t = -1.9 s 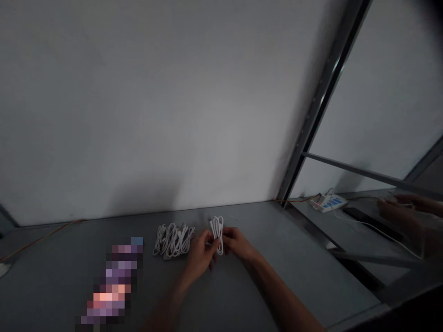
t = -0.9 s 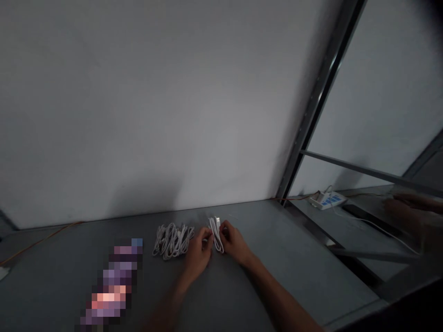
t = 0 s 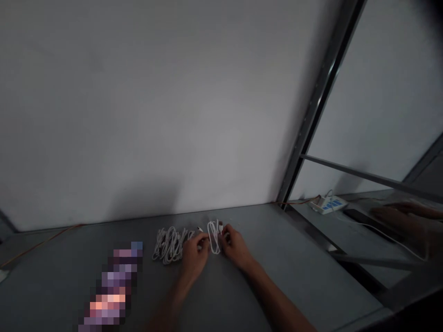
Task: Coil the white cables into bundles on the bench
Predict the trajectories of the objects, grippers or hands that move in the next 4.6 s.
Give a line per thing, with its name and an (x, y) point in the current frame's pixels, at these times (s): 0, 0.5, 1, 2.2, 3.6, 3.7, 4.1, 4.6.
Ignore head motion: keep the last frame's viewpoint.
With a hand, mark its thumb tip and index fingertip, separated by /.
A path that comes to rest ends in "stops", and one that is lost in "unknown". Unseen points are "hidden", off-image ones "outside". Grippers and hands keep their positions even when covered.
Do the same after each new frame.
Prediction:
left hand: (209, 239)/(214, 240) (207, 240)/(203, 232) (205, 244)/(212, 251) (209, 242)/(215, 243) (216, 242)/(208, 234) (218, 243)/(213, 236) (218, 240)/(215, 238) (220, 244)/(214, 238)
right hand: (219, 235)/(221, 237) (219, 239)/(220, 240) (218, 238)/(216, 247) unknown

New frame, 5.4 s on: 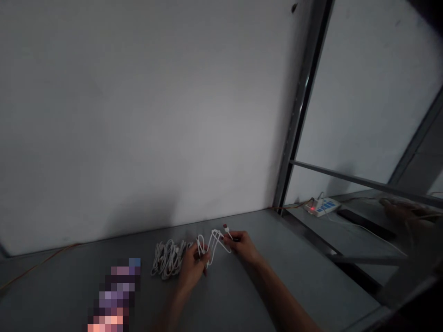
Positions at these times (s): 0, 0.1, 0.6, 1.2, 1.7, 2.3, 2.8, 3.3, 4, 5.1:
white USB cable: (213, 244) (212, 245) (212, 253) (214, 255) (219, 259) (216, 251) (214, 259) (219, 260) (217, 256) (215, 244)
left hand: (214, 250)/(209, 251) (214, 251)/(210, 251) (218, 254)/(214, 248) (219, 253)/(219, 246) (223, 259)/(224, 260) (217, 248)/(216, 241) (215, 250)/(216, 257) (222, 252)/(225, 265) (209, 268)/(214, 256) (215, 250)/(216, 246)
right hand: (222, 238)/(222, 244) (221, 238)/(222, 244) (215, 249)/(219, 261) (215, 244)/(215, 264) (218, 242)/(211, 265) (218, 240)/(214, 265) (212, 246)/(214, 264) (215, 243)/(223, 265) (228, 232)/(226, 242) (215, 245)/(214, 250)

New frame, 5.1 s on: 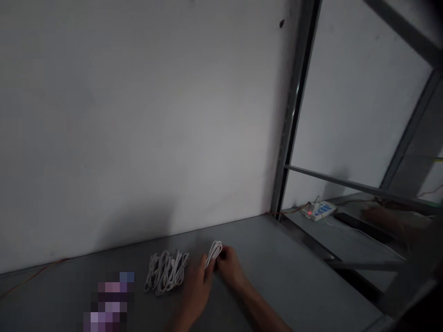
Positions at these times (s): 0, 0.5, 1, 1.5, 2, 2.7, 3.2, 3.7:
left hand: (212, 261)/(213, 256) (212, 257)/(217, 249) (210, 260)/(215, 251) (210, 259)/(216, 247) (211, 255)/(214, 249) (208, 254)/(210, 248) stops
right hand: (212, 255)/(211, 261) (209, 260)/(207, 251) (209, 254)/(205, 256) (211, 252)/(209, 254) (209, 251)/(206, 259) (210, 251)/(204, 263) stops

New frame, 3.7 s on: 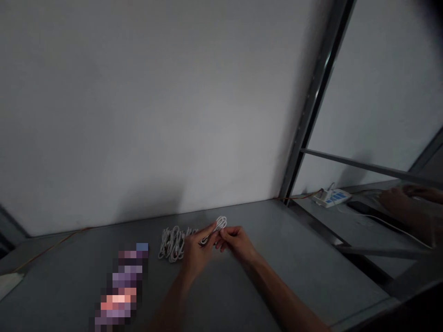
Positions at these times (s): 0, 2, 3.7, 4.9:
white USB cable: (215, 230) (211, 235) (214, 244) (210, 243)
left hand: (216, 232)/(219, 223) (213, 230)/(215, 234) (224, 246)/(225, 243) (217, 244)/(216, 244)
right hand: (220, 230)/(215, 240) (210, 240)/(210, 231) (218, 241)/(221, 247) (215, 243)/(214, 248)

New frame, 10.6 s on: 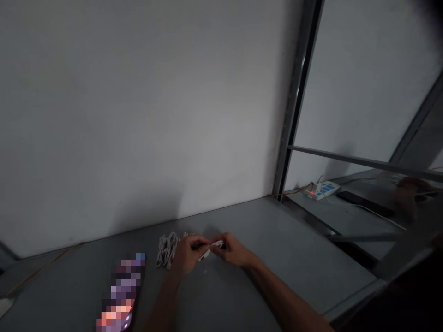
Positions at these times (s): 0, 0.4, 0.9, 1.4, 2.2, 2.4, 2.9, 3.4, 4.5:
left hand: (209, 246)/(211, 247) (205, 250)/(209, 252) (202, 250)/(209, 249) (200, 250)/(206, 247) (207, 239)/(213, 241) (206, 238)/(211, 241) stops
right hand: (211, 249)/(208, 253) (209, 253)/(206, 256) (210, 252)/(205, 254) (207, 253)/(202, 255) (211, 239)/(210, 244) (210, 240)/(208, 239) (205, 248)/(210, 242) (211, 249)/(207, 252) (213, 246)/(209, 253)

